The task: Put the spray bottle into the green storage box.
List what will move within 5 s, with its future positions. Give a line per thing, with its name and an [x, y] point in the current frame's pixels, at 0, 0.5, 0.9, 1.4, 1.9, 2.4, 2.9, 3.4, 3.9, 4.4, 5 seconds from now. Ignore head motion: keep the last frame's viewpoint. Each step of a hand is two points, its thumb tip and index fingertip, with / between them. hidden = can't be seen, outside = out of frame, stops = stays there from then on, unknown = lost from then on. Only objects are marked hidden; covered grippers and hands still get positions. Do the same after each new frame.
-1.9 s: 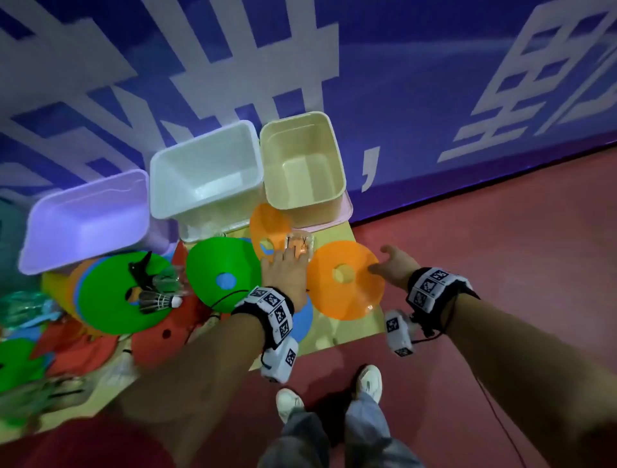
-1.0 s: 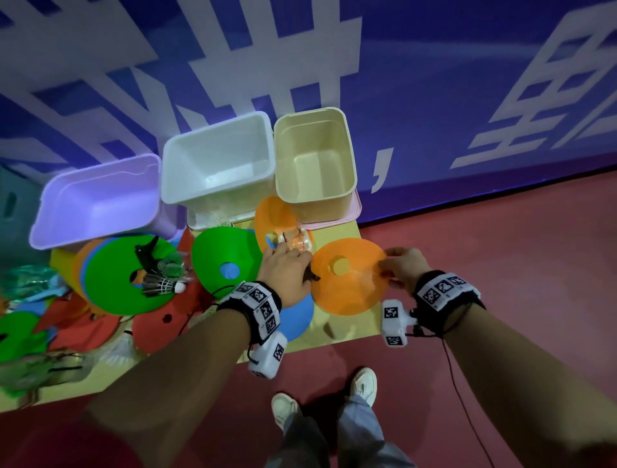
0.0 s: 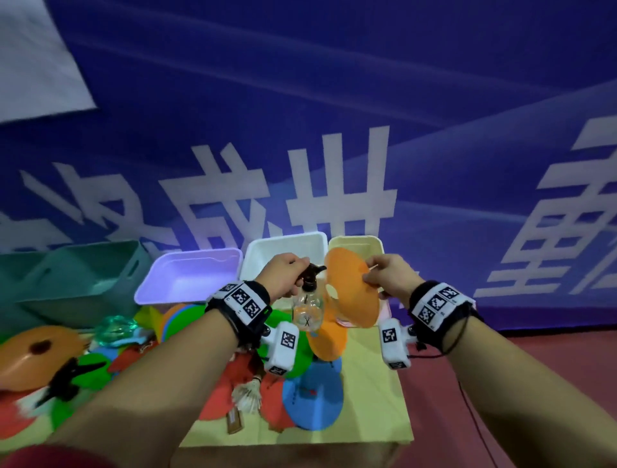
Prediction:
orange disc cone: [351, 287] [279, 244] [275, 254] [285, 268] [284, 274] stops
small round clear spray bottle: [308, 306] [228, 271] [210, 251] [218, 249] [221, 253] [220, 256] [197, 243] [89, 272] outside outside [4, 270]
left hand: [307, 258]/[306, 271] [222, 227]/[222, 238] [206, 216]/[204, 225] [212, 218]/[215, 225] [216, 222]/[220, 228] [215, 225]/[219, 233] [187, 208]/[190, 215] [70, 228]/[76, 239] outside outside outside
right hand: [367, 278]/[365, 273] [299, 244]/[297, 244] [285, 253]/[280, 255] [286, 268]/[287, 270] [274, 283]/[281, 280] [278, 285]/[278, 282] [258, 251]/[256, 243] [123, 252]/[121, 228] outside outside [12, 251]/[6, 248]

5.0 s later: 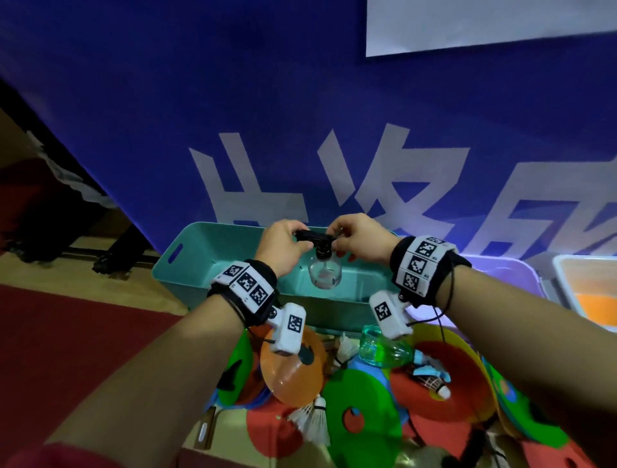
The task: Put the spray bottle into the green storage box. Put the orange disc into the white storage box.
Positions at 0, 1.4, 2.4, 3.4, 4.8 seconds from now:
small round clear spray bottle: [325, 267] [306, 267] [315, 271] stops
left hand: [311, 242]/[310, 234] [301, 251]/[303, 244] [301, 261]/[302, 254] outside outside
right hand: [334, 243]/[328, 238] [306, 255]/[308, 249] [324, 261]/[322, 246] outside outside

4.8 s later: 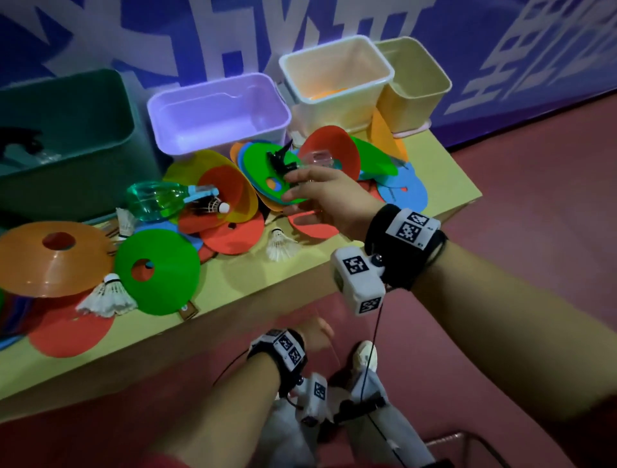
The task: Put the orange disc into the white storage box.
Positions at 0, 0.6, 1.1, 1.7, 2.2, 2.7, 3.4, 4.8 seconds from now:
tall clear spray bottle: [345, 403] [381, 393] [388, 399] [382, 372] [364, 313] [380, 219] [419, 141] [379, 59]
orange disc cone: [386, 137] [386, 137] [386, 137] [386, 137] [386, 137] hidden hidden [387, 123]
left hand: [326, 343]/[332, 340] [374, 403]/[374, 382] [382, 415]/[390, 393] [369, 380]/[380, 379] [363, 299]/[369, 296] [370, 171]/[371, 168] [395, 144]/[382, 110] [391, 76]/[371, 66]
right hand: [291, 195]/[286, 182] [274, 208]/[269, 194] [298, 195]/[292, 182] [312, 191]/[306, 177] [344, 147]/[335, 129] [390, 110]/[381, 126] [439, 52]/[430, 64] [396, 129]/[388, 128]

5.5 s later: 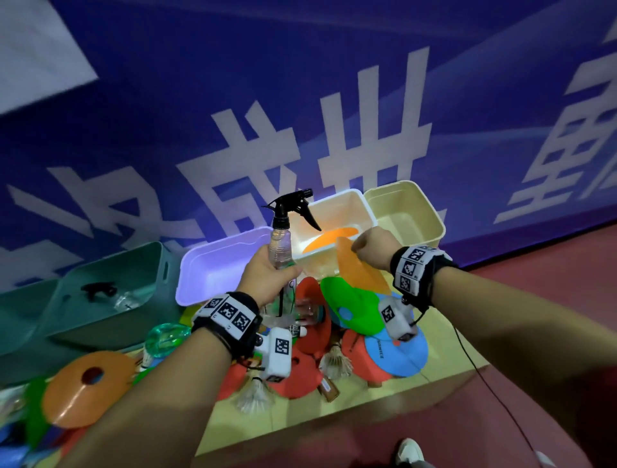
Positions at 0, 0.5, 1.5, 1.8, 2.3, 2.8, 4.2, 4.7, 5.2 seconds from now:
tall clear spray bottle: [281, 261] [99, 366] outside [4, 300] [36, 272] [76, 281] [129, 305] [131, 305] [114, 307]
orange disc cone: [359, 267] [194, 308] [43, 290] [66, 267] [90, 238] [95, 236] [122, 252] [120, 252] [103, 254]
left hand: [302, 269]/[288, 257] [144, 355]/[124, 337] [31, 330]/[18, 304] [46, 303]/[34, 284] [63, 281]/[62, 262] [82, 301]/[95, 280] [113, 318]/[134, 304] [118, 311]/[130, 310] [103, 285]/[114, 281]
right hand: [361, 249]/[352, 253] [212, 288]/[185, 274] [13, 255]/[22, 262] [43, 234]/[53, 240] [80, 216]/[81, 212] [100, 223]/[91, 218] [132, 237]/[123, 238] [126, 238]/[121, 239] [112, 246]/[100, 242]

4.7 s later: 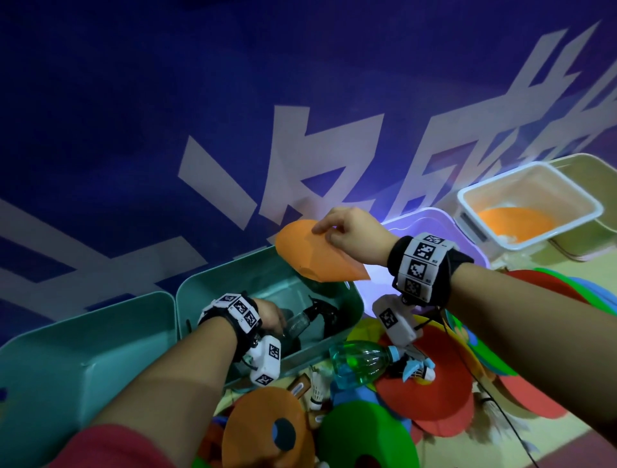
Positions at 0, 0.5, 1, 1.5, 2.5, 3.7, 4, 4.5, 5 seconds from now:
orange disc cone: [317, 252] [317, 252] [339, 253] [550, 256] [566, 192] [508, 220] [511, 219] stops
left hand: [280, 333]/[282, 328] [278, 301]/[282, 292] [329, 285]/[296, 234] [598, 296]/[606, 289] [604, 204]/[602, 205] [545, 228]/[530, 224] [544, 230]/[528, 218] [590, 254]/[586, 248] outside
right hand: [332, 230]/[315, 231] [341, 244]/[315, 239] [422, 253]/[391, 259] outside outside [579, 212]/[558, 208] [579, 214]/[558, 210] outside outside

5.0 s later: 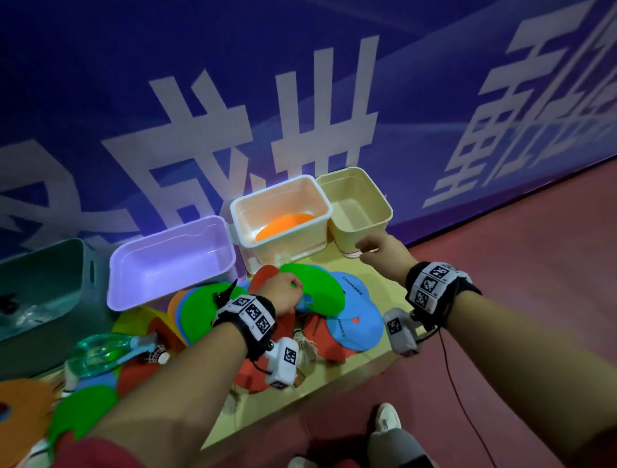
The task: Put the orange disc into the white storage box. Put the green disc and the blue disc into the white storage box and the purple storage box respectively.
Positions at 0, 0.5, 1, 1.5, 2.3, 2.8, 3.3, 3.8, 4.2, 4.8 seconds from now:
green disc cone: [314, 289] [312, 288] [319, 297] [314, 295] [319, 293] [316, 284] [305, 224] [286, 204] [279, 219] [266, 211]
flat blue discs: [354, 314] [354, 314] [354, 314] [353, 315] [354, 317] [352, 298] [345, 227] [337, 191] [343, 203] [307, 181]
left hand: [297, 290]/[303, 289] [325, 313]/[315, 294] [319, 313]/[301, 299] [311, 314]/[294, 301] [315, 311]/[298, 299] [303, 300]/[292, 289] [289, 245]/[291, 239] [266, 208]/[270, 209] [270, 228]/[275, 228] [285, 216]/[291, 221]
right hand: [363, 257]/[357, 250] [380, 282]/[372, 275] [374, 300]/[369, 297] [364, 296]/[368, 295] [372, 304]/[373, 303] [370, 285]/[363, 278] [365, 214]/[363, 205] [354, 179]/[355, 172] [355, 191]/[360, 183] [327, 173]/[324, 150]

